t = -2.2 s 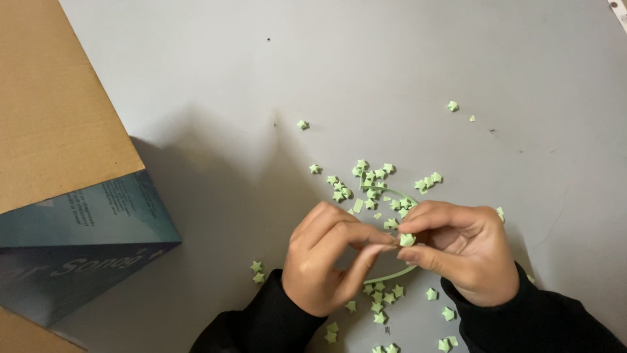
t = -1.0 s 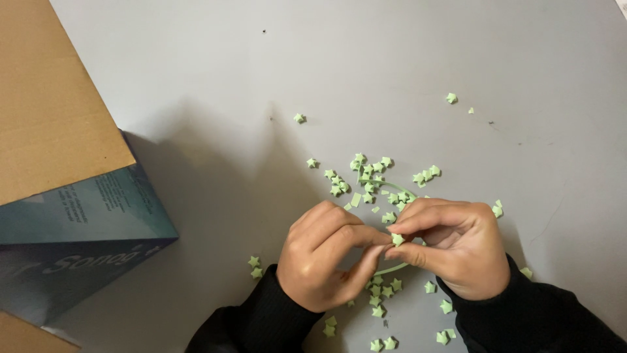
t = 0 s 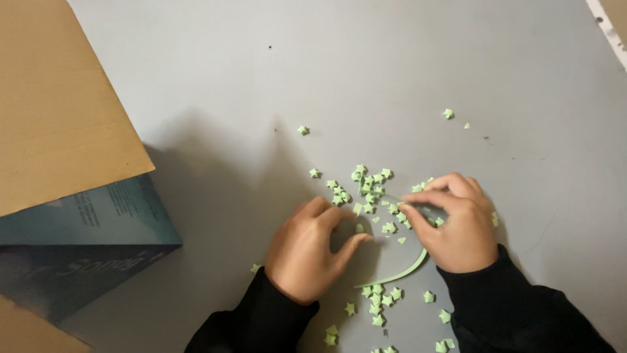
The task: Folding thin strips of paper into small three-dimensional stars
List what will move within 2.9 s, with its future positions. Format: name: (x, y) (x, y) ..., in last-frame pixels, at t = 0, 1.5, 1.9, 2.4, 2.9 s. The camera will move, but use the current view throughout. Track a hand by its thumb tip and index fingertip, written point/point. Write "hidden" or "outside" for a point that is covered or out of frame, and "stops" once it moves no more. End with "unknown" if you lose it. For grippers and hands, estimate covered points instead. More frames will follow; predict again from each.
green paper strip: (422, 257) (400, 251) (355, 278) (366, 205) (319, 256)
thin bundle of green paper strips: (424, 254) (409, 264) (428, 257) stops
left hand: (365, 234)/(355, 222) (372, 223)/(372, 225) (357, 213)/(351, 231) (342, 211)/(328, 227) (323, 197)/(332, 192)
right hand: (402, 204)/(407, 195) (391, 232)/(388, 227) (388, 231)/(389, 225) (436, 201)/(441, 207) (416, 195)/(421, 176)

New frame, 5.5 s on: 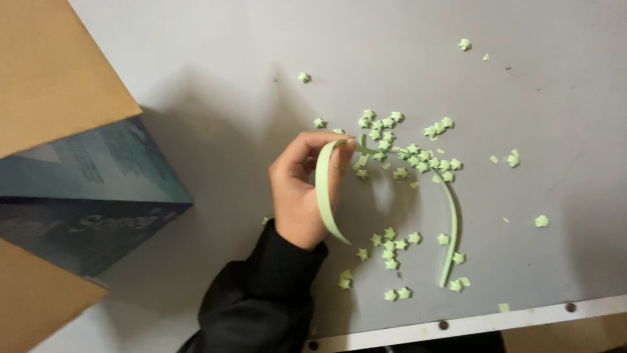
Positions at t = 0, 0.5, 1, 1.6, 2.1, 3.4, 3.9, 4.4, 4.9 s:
green paper strip: (322, 186) (317, 185) (284, 178) (287, 187) (298, 190) (326, 130) (369, 158) (379, 158) (385, 163)
left hand: (353, 143)/(351, 136) (347, 144)/(346, 140) (325, 135)/(327, 134) (337, 141)/(336, 136) (346, 146)/(346, 148) (340, 144)/(353, 159) (362, 172)/(363, 190) (358, 174)/(359, 187) (355, 175)/(356, 186)

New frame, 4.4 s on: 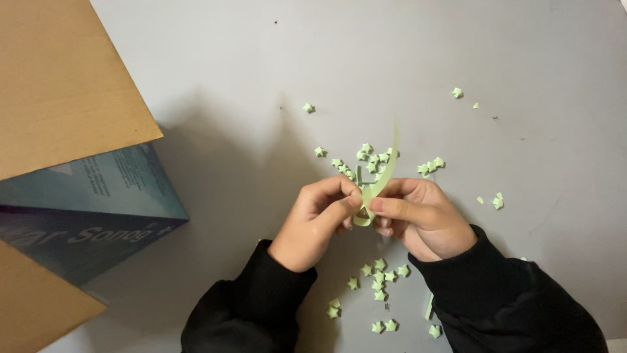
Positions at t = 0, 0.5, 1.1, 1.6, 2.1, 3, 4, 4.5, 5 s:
green paper strip: (378, 186) (383, 191) (395, 181) (400, 181) (414, 174) (431, 173) (430, 174) (427, 164) (410, 157)
left hand: (358, 200)/(357, 212) (355, 201)/(355, 211) (370, 186)/(367, 180) (356, 179)/(352, 174) (366, 186)/(356, 184) (370, 220)/(361, 207) (362, 212)/(359, 219) (367, 210)/(367, 214) (372, 216)/(369, 216)

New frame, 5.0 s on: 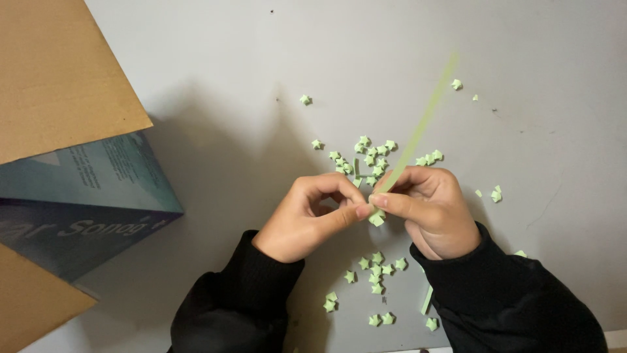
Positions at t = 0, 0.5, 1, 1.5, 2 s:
green paper strip: (409, 150) (416, 144) (381, 120) (346, 165) (333, 150)
left hand: (369, 210)/(367, 210) (374, 216)/(372, 212) (374, 207)/(372, 202) (358, 178)/(358, 179) (357, 178)/(351, 189)
right hand: (376, 200)/(381, 196) (382, 193)/(387, 191) (385, 180)/(383, 166) (372, 192)/(370, 186) (369, 199)/(364, 188)

